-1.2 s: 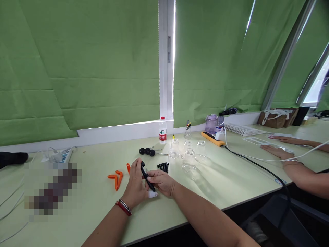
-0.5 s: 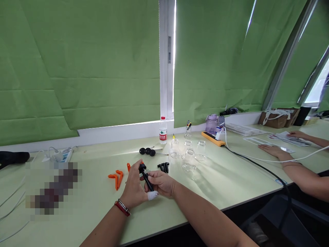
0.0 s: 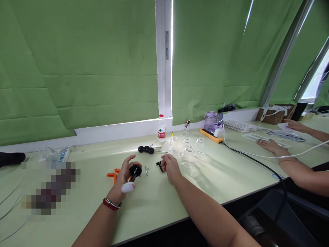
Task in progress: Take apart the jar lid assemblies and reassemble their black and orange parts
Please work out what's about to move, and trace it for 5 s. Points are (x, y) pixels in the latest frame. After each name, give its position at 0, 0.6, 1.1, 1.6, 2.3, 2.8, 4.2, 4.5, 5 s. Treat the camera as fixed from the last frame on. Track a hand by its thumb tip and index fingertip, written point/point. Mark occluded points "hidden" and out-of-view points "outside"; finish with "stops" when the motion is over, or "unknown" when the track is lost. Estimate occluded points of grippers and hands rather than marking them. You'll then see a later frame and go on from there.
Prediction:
black lid assembly with orange lever and black handle: (135, 172) (138, 179) (140, 186) stops
small metal screw: hidden hidden (148, 176) (147, 170) (140, 171) (140, 171) hidden hidden hidden
left hand: (136, 182)/(135, 157) (130, 163)/(142, 162) (140, 169)/(148, 170) (140, 171)/(149, 169) (141, 168)/(149, 171) stops
right hand: (164, 154)/(163, 158) (149, 174)/(148, 177) (151, 175)/(150, 177) (149, 172)/(148, 171) (140, 180)/(139, 176) stops

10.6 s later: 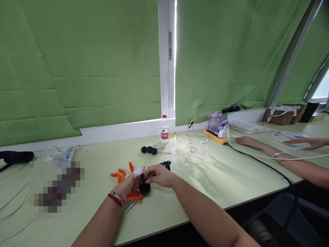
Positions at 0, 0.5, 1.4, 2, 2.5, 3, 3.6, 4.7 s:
black lid assembly with orange lever and black handle: (144, 187) (144, 188) (144, 187) (145, 187) (145, 187) (144, 186) (139, 166) (142, 175)
left hand: (145, 167)/(154, 175) (146, 168)/(155, 175) (146, 167)/(154, 175) (143, 168)/(155, 172) (144, 167)/(153, 175) (140, 165)/(152, 172) (118, 165)/(136, 158) (146, 180)/(147, 169)
right hand: (145, 184)/(146, 178) (145, 185)/(146, 178) (146, 184)/(146, 178) (145, 184)/(145, 178) (145, 183)/(146, 177) (144, 181)/(143, 174) (145, 176)/(147, 181) (152, 173)/(155, 173)

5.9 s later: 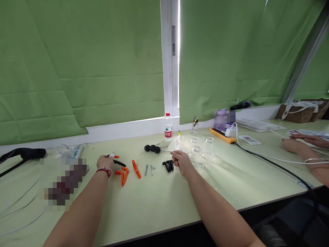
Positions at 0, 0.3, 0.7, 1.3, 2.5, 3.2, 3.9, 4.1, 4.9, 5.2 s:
black lid assembly with orange lever and black handle: (112, 160) (117, 161) stops
black round lid with metal rod: (157, 150) (157, 150) (157, 150) (154, 150) (112, 160) (120, 162) (135, 167) (136, 167) (141, 168) (143, 169)
orange lever: (136, 169) (136, 169) (136, 169) (136, 169) (130, 166) (142, 155) (158, 156) (157, 159) (151, 163) (151, 166)
left hand: (116, 154)/(113, 157) (120, 158)/(115, 161) (122, 158)/(117, 163) (125, 159)/(119, 160) (122, 153)/(117, 156) (124, 155)/(125, 159) (146, 166)/(140, 166) (147, 167)/(141, 167) (152, 172)/(147, 165) (152, 174)/(148, 165)
right hand: (171, 152)/(173, 155) (171, 153)/(173, 156) (168, 155)/(170, 158) (154, 156)/(153, 147) (134, 175)/(133, 169) (151, 162)/(149, 162) (163, 161)/(162, 161) (161, 163)/(161, 163) (159, 167)/(157, 167) (158, 169)/(157, 170)

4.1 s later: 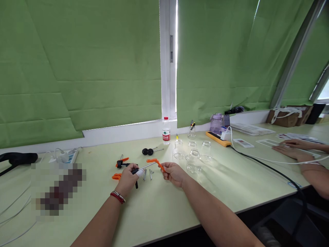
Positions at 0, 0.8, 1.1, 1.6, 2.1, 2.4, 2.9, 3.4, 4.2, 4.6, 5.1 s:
black round lid with metal rod: (135, 172) (141, 173) (142, 173) (143, 176) (134, 169) (136, 171) (137, 171) (147, 178) stops
orange lever: (157, 163) (154, 168) (153, 170) (152, 173) (142, 165) (143, 166) (145, 166) (155, 174) (156, 177) hidden hidden
small metal sleeve: (145, 175) (145, 175) (145, 175) (145, 175) (145, 175) (145, 175) (148, 169) (152, 161) (150, 167) hidden hidden
left hand: (146, 171)/(140, 171) (151, 176)/(146, 169) (152, 178)/(147, 169) (144, 166)/(148, 168) (133, 162)/(136, 163) (135, 163)/(137, 165) (137, 163)/(141, 165) (147, 169)/(154, 169) (149, 169)/(154, 173) (149, 170)/(152, 176) (146, 169)/(150, 173)
right hand: (161, 167)/(160, 167) (158, 171)/(156, 170) (157, 173)/(156, 174) (155, 173)/(155, 175) (155, 185)/(149, 185) (152, 192)/(150, 195) (148, 195)/(143, 197) (153, 158)/(153, 157) (150, 164)/(149, 163) (150, 171)/(145, 171) (151, 180)/(142, 170)

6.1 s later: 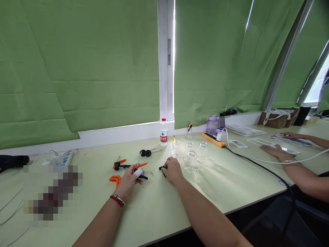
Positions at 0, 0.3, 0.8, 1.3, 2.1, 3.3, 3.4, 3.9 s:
black round lid with metal rod: (138, 174) (136, 174) (134, 172) (135, 172) (137, 172) (135, 172) (135, 171) (141, 165)
black plastic handle: (163, 168) (162, 169) (160, 168) (152, 175) (152, 175) (146, 178) (146, 178) (148, 176)
left hand: (143, 168)/(142, 166) (141, 168)/(140, 166) (140, 166)/(138, 166) (140, 166)/(139, 166) (145, 177)/(141, 163) (136, 166)/(137, 163) (135, 166)/(137, 163) (150, 180)/(142, 158)
right hand: (163, 168)/(164, 169) (162, 171)/(164, 172) (160, 170)/(160, 171) (152, 177)/(151, 177) (154, 176)/(152, 177) (150, 182)/(145, 179) (148, 183)/(145, 179) (148, 178)/(147, 178)

